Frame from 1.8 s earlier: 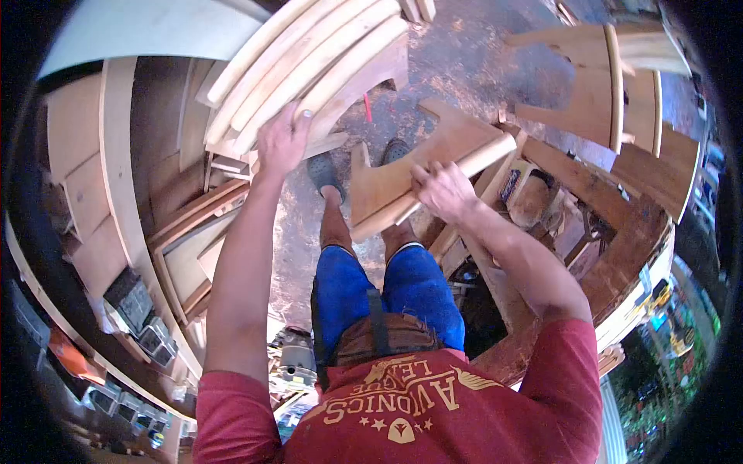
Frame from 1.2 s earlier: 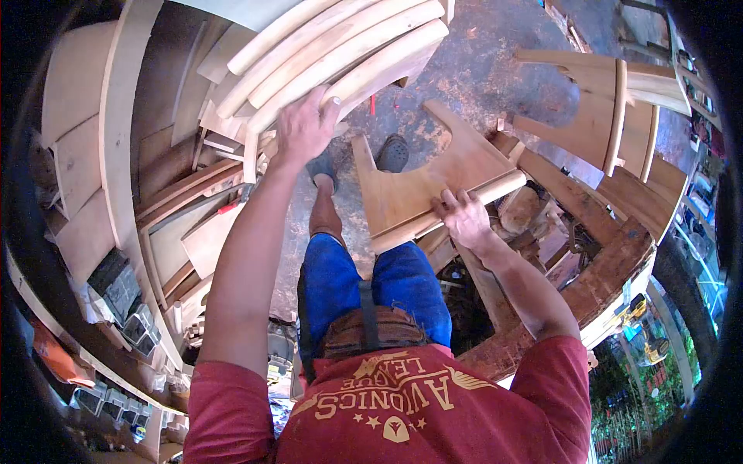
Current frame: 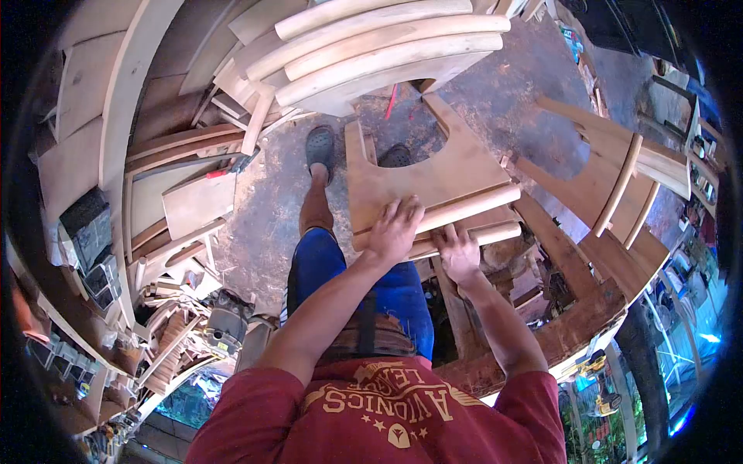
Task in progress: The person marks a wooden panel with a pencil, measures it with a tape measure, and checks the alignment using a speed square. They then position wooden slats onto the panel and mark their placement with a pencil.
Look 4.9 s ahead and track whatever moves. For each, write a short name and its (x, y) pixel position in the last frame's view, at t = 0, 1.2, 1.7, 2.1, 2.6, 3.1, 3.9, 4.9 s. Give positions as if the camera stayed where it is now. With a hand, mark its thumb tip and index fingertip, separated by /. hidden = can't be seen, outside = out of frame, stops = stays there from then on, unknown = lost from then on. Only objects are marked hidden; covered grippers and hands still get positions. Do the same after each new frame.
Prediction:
small arched wooden panel: (478, 225) (445, 191) (445, 179) (448, 185) (450, 190) (454, 205) (450, 177) (467, 208)
small arched wooden panel: (427, 188) (423, 79) (422, 80) (417, 82) (421, 82) (414, 85) (422, 80) (444, 176)
left hand: (413, 224)/(418, 207) (376, 107)/(389, 73) (373, 103)/(390, 72) (375, 104)/(392, 74) (375, 103)/(393, 72) (374, 103)/(393, 72) (375, 104)/(389, 71) (404, 124)/(404, 82)
right hand: (441, 246)/(435, 230) (441, 226)/(439, 219) (433, 215)/(434, 211) (435, 223)/(437, 214) (437, 230)/(438, 223) (440, 245)/(440, 239) (435, 213)/(436, 207) (441, 236)/(441, 228)

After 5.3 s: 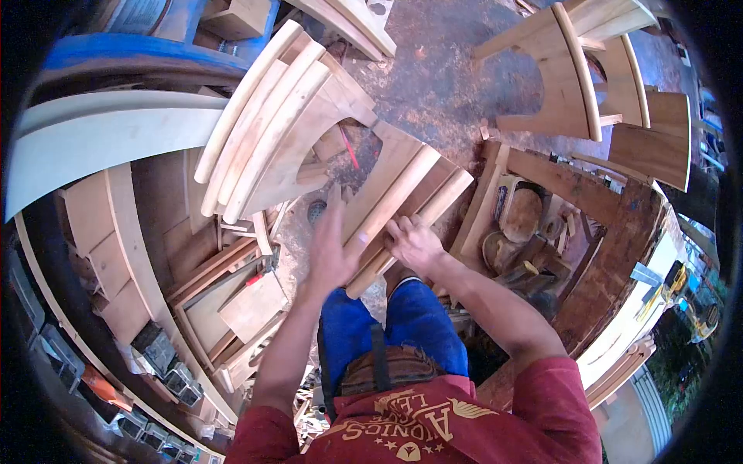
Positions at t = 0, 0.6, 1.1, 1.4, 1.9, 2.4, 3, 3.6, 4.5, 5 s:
small arched wooden panel: (428, 201) (414, 211) (409, 202) (387, 196) (351, 153) (325, 161) stops
small arched wooden panel: (382, 200) (326, 153) (319, 148) (313, 141) (307, 131) (296, 135) (296, 135) (296, 135) hidden hidden
curved wooden slat: hidden hidden hidden hidden hidden hidden (500, 451) (500, 451) (497, 454) (483, 459)
wooden pencil: hidden hidden hidden hidden hidden (419, 266) (433, 298) (410, 333) (490, 459) outside
left hand: (360, 235)/(339, 201) (303, 195)/(288, 173) (296, 188)/(281, 167) (289, 181)/(274, 162) (292, 184)/(275, 163) (301, 201)/(269, 166) (274, 217)/(256, 186) (239, 285)/(229, 265) (466, 440)/(483, 430) (465, 456)/(491, 451)
right hand: (398, 249)/(398, 243) (407, 254)/(405, 248) (398, 250)/(393, 238) (380, 238)/(379, 230) (321, 210)/(322, 202) (437, 271)/(438, 263) (432, 311)/(440, 303) (399, 344)/(408, 343) (484, 459)/(484, 462) outside

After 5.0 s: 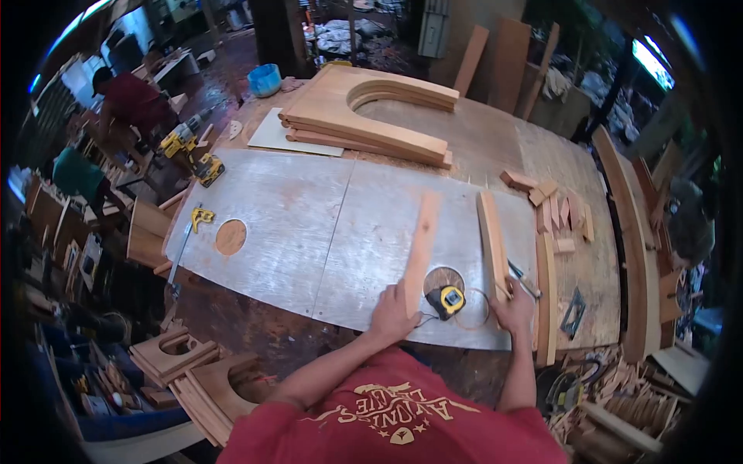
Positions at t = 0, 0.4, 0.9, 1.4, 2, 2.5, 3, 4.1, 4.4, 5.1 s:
large arched wooden panel: (333, 97) (333, 97) (333, 97) (333, 97) (327, 102) (338, 100) (326, 100) (286, 232) (263, 250) (258, 256)
wide flat wooden slat: (420, 253) (455, 249) (462, 262) stops
curved wooden slat: (492, 246) (496, 252) (499, 259) stops
yellow and black tape measure: (446, 300) (446, 300) (464, 292) hidden hidden hidden hidden (483, 299) stops
wooden pencil: (503, 290) (502, 301) (427, 241) (338, 174) hidden hidden (365, 132) (347, 305) (322, 333) (332, 338)
left hand: (418, 313)/(401, 279) (459, 307)/(446, 269) (331, 278)/(312, 261) (301, 278)/(290, 265) (304, 276)/(295, 263) (297, 278)/(289, 271) (295, 275)/(289, 266) (264, 277)/(244, 273) (226, 290)/(209, 275) (229, 303)/(216, 286)
right hand: (493, 297)/(510, 278) (497, 310)/(512, 293) (484, 286)/(496, 274) (339, 184)/(343, 164) (385, 137)/(387, 122) (385, 132)/(387, 118) (375, 144)/(380, 129) (353, 314)/(364, 288) (328, 340)/(333, 314) (338, 342)/(333, 312)

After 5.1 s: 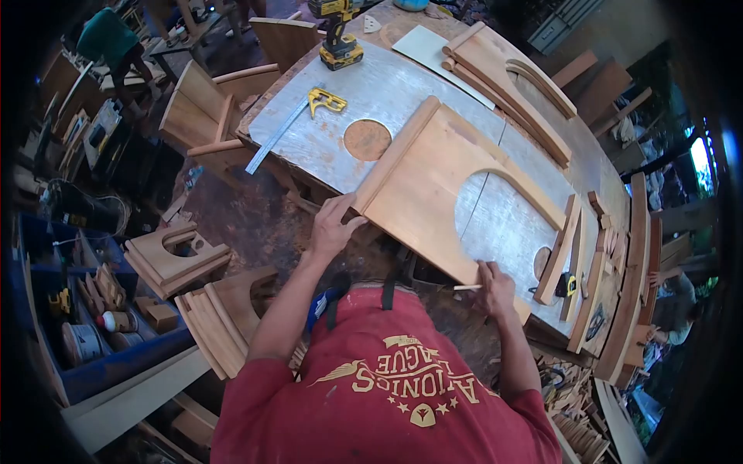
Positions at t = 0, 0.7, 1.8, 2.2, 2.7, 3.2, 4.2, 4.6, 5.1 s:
large arched wooden panel: (433, 180) (446, 169) (445, 171) (446, 173) (444, 170) (442, 174) (444, 166) stops
yellow and black tape measure: (567, 285) (567, 285) (567, 285) (567, 285) (567, 285) (567, 285) (570, 285) (592, 286) (562, 290)
wooden pencil: (468, 287) (480, 265) (480, 268) (480, 267) (480, 267) (477, 268) hidden hidden (575, 332)
left hand: (364, 223)/(353, 196) (376, 206)/(367, 174) (376, 214)/(363, 183) (373, 213)/(362, 185) (373, 214)/(363, 186) (374, 215)/(362, 187) (513, 297)/(524, 277) (550, 308)/(546, 287) (559, 283)/(556, 272)
right hand: (471, 291)/(481, 261) (476, 281)/(493, 247) (479, 280)/(493, 250) (482, 278)/(494, 252) (485, 281)/(497, 254) (483, 280)/(495, 254) (567, 299)/(579, 281) (589, 294)/(602, 281) (565, 317)/(585, 300)

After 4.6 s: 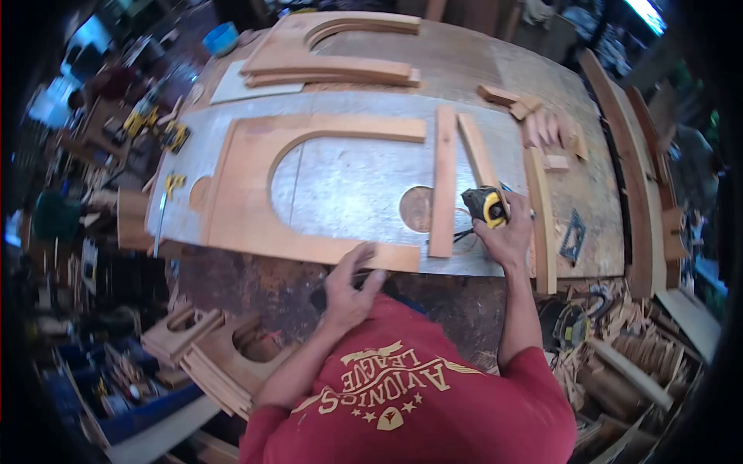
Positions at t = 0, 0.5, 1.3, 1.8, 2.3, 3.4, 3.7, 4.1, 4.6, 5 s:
yellow and black tape measure: (488, 206) (381, 244) (224, 345) (237, 303) (183, 252) (190, 239) stops
wooden pencil: hidden (400, 303) (357, 288) (336, 280) (449, 266) (266, 217) (297, 259) (308, 257) (239, 225) (247, 225)
left hand: (381, 273)/(368, 248) (373, 237)/(379, 221) (222, 344)/(228, 306) (238, 313)/(248, 302) (195, 245)/(199, 245) (205, 237)/(204, 237) stops
right hand: (481, 221)/(497, 193) (378, 284)/(383, 252) (270, 284)/(280, 274) (307, 299)/(312, 281) (419, 263)/(432, 264) (245, 215)/(249, 215) (291, 229)/(295, 232) (300, 227)/(304, 231) (222, 228)/(228, 226) (228, 232)/(235, 235)

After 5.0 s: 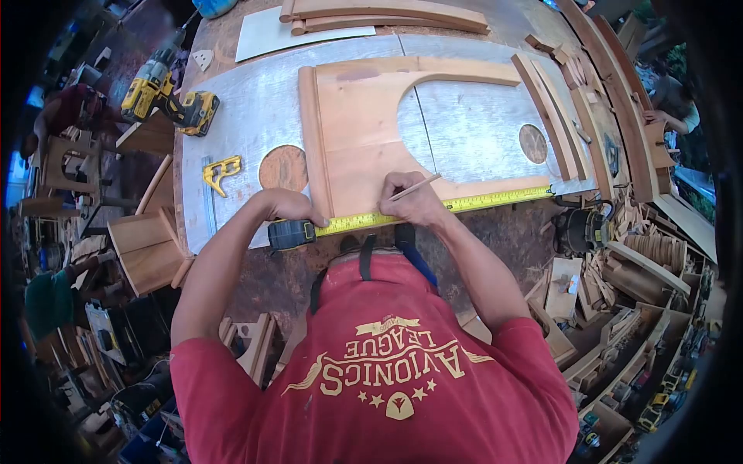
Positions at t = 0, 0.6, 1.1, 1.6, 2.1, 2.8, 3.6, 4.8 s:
yellow and black tape measure: (291, 233) (291, 234) (291, 233) (291, 233) (284, 215) (275, 99) (276, 102) (282, 103)
wooden pencil: (412, 188) (409, 191) (409, 191) (408, 192) (488, 185) (495, 133) (527, 86) (395, 44)
left hand: (327, 222)/(313, 234) (327, 223)/(313, 236) (326, 224)/(313, 236) (328, 224)/(313, 238) (322, 196)/(305, 202) (307, 84)/(294, 94) (309, 84)/(295, 93) (305, 80)/(292, 88)
right hand: (380, 205)/(391, 205) (381, 208)/(392, 207) (381, 207)/(390, 205) (381, 207)/(390, 206) (449, 172)/(459, 179) (456, 126)/(465, 132) (502, 68)/(503, 73) (367, 57)/(372, 57)

